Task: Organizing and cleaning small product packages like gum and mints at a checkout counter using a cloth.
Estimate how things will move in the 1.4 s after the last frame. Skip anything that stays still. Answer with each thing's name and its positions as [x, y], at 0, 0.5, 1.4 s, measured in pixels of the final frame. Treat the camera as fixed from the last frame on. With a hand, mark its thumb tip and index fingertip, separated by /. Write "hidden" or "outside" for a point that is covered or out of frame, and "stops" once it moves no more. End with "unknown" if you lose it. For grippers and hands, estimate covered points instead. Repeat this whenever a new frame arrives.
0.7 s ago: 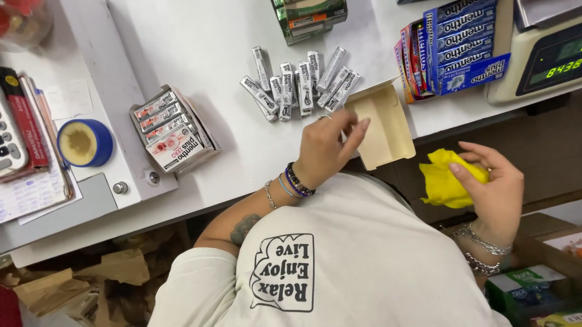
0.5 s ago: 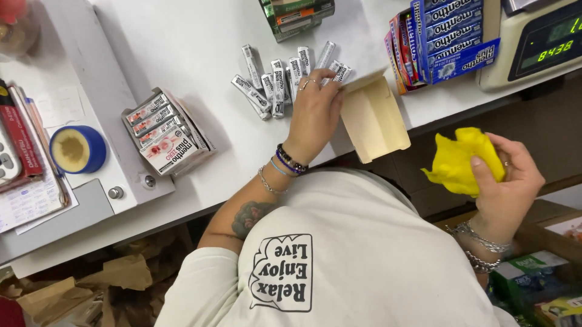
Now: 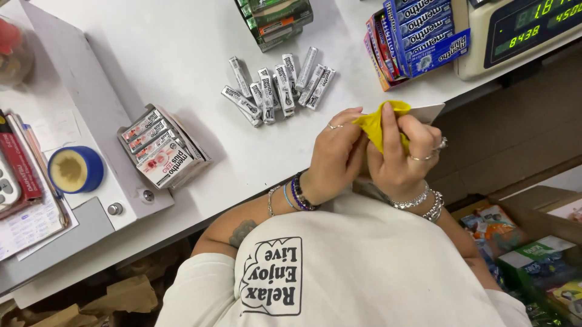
yellow cleaning cloth: [382, 125] [442, 118] [407, 127]
empty white Mentho Plus display box: [407, 132] [376, 148] [368, 176]
left hand: [370, 132]/[370, 134] [356, 96]/[366, 65] [371, 122]/[410, 137]
right hand: [385, 128]/[391, 103] [450, 108]/[457, 98] [391, 130]/[403, 119]

